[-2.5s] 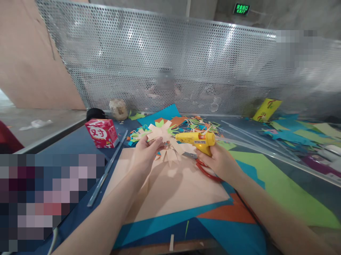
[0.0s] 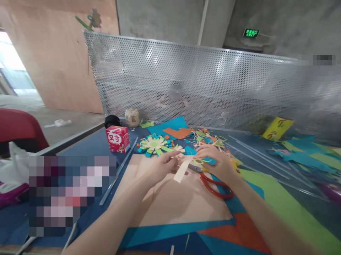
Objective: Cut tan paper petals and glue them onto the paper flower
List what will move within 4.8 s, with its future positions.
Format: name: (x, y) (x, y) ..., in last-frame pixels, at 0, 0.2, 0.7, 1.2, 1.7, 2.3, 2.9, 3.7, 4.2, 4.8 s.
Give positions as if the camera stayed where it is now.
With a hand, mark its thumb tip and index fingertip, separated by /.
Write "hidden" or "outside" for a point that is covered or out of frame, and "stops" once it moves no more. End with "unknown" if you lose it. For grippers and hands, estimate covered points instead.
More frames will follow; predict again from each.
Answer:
tan paper flower with orange center: (189, 158) (196, 153) (195, 152) (199, 159) (197, 160) (193, 161) (191, 162) (189, 163) stops
left hand: (183, 158)/(187, 152) (171, 149)/(173, 146) (165, 148)/(162, 136) (190, 165)/(192, 149) (187, 164)/(193, 155) (184, 155)/(186, 149) (184, 151)/(185, 149) (179, 149)/(178, 155) (179, 151)/(179, 156) (179, 150)/(178, 152)
right hand: (198, 160)/(196, 160) (202, 155)/(202, 155) (200, 155)/(202, 156) (206, 161)/(204, 160) (204, 163)/(200, 161) (199, 162)/(200, 163) (197, 161)/(198, 162) stops

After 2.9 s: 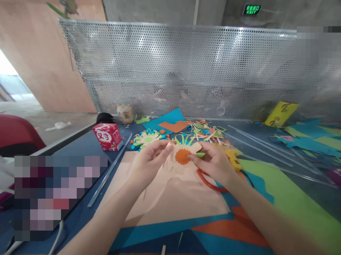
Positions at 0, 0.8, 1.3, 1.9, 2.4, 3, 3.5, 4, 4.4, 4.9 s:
tan paper flower with orange center: (183, 157) (181, 158) (182, 158) (181, 159) (181, 159) (182, 157) (188, 156) (188, 157) (194, 141) (190, 144)
left hand: (173, 145)/(176, 144) (169, 144)/(169, 150) (169, 146)/(170, 151) (169, 145)/(169, 147) (170, 146)/(170, 146) (175, 157)/(174, 143) (169, 156)/(173, 156) (171, 157)/(174, 159) (170, 151)/(171, 141) (164, 144)/(160, 135)
right hand: (190, 155)/(191, 156) (188, 156)/(190, 157) (189, 156)/(190, 157) (188, 157)/(191, 158) (188, 157)/(188, 156) (190, 155)/(189, 155) (197, 154)/(191, 155) (199, 157)/(192, 156) (203, 144)/(201, 143) (196, 145)/(198, 146)

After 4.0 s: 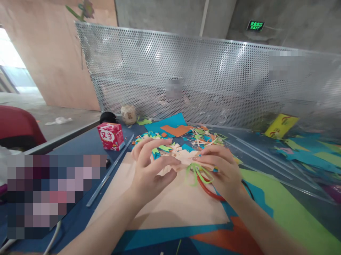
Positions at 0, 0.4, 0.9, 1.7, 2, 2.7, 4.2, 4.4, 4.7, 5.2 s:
tan paper flower with orange center: (192, 163) (197, 147) (193, 150) (192, 154) (194, 150) (187, 157) (187, 158) (192, 152) (203, 144) (205, 145)
left hand: (174, 162)/(178, 164) (173, 155)/(175, 146) (168, 148)/(164, 139) (175, 157)/(175, 159) (184, 187)/(188, 188) (177, 160)/(179, 159) (178, 156)/(174, 144) (179, 159)/(177, 148) (184, 165)/(185, 160) outside
right hand: (202, 163)/(195, 162) (206, 151)/(204, 150) (198, 151)/(200, 152) (197, 153)/(199, 154) (199, 150)/(199, 150) (193, 157)/(194, 158) (193, 156)/(193, 156) (197, 153)/(197, 152) (206, 147)/(208, 144) (208, 147)/(209, 146)

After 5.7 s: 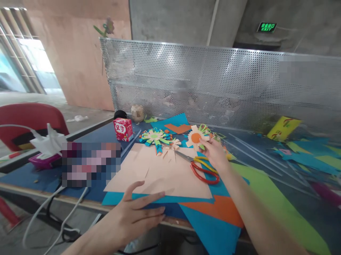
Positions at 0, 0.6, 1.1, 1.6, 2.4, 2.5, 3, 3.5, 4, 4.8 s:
tan paper flower with orange center: (196, 138) (195, 138) (176, 156) (180, 156) (177, 154) (178, 153) (177, 158) stops
left hand: (151, 218)/(165, 219) (149, 175)/(154, 171) (217, 123)/(219, 121) (209, 128)/(215, 127) (216, 128)/(215, 129) (220, 126)/(218, 129) (205, 134)/(205, 125) (186, 148)/(186, 141) (185, 146)/(181, 141) (174, 140)/(175, 139)
right hand: (199, 140)/(202, 139) (200, 139)/(202, 140) (181, 152)/(184, 154) (180, 151)/(186, 153) (181, 150)/(187, 152) (181, 149)/(187, 152) (200, 140)/(202, 130) (187, 149)/(184, 150) (188, 148)/(186, 150) (190, 143)/(190, 144)

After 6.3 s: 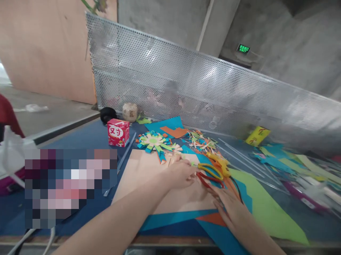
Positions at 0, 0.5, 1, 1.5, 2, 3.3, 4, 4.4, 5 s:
left hand: (194, 180)/(199, 174) (195, 180)/(203, 174) (200, 190)/(208, 186) (195, 199)/(215, 191) (200, 187)/(210, 173) (198, 177)/(205, 171) (198, 175)/(204, 171) (200, 177)/(203, 176) (199, 177)/(201, 175)
right hand: (219, 202)/(209, 188) (221, 199)/(207, 184) (219, 195)/(211, 189) (217, 209)/(210, 201) (223, 195)/(218, 186) (205, 205)/(196, 193) (256, 215)/(245, 202) outside/(246, 232) (249, 242)/(224, 216)

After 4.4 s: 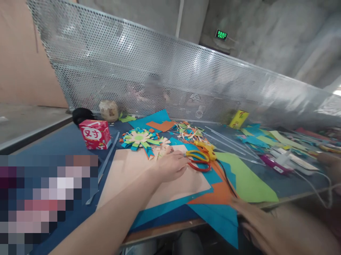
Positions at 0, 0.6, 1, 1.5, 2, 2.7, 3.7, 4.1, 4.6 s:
tan paper flower with orange center: (168, 156) (168, 156) (168, 156) (168, 156) (168, 156) (168, 156) (178, 147) (174, 146) (174, 144)
left hand: (187, 166)/(190, 164) (186, 166)/(189, 164) (185, 164)/(189, 163) (185, 164)/(189, 162) (166, 141)/(169, 141) (159, 153)/(162, 149) (174, 145)/(170, 138) (172, 141)/(166, 137) (174, 141)/(167, 140)
right hand: (249, 224)/(229, 205) (230, 214)/(209, 197) (199, 202)/(187, 189) (203, 200)/(191, 189) (228, 182)/(225, 174) (179, 149)/(176, 152) (183, 142)/(183, 140) (181, 143)/(181, 141) (179, 143)/(179, 143)

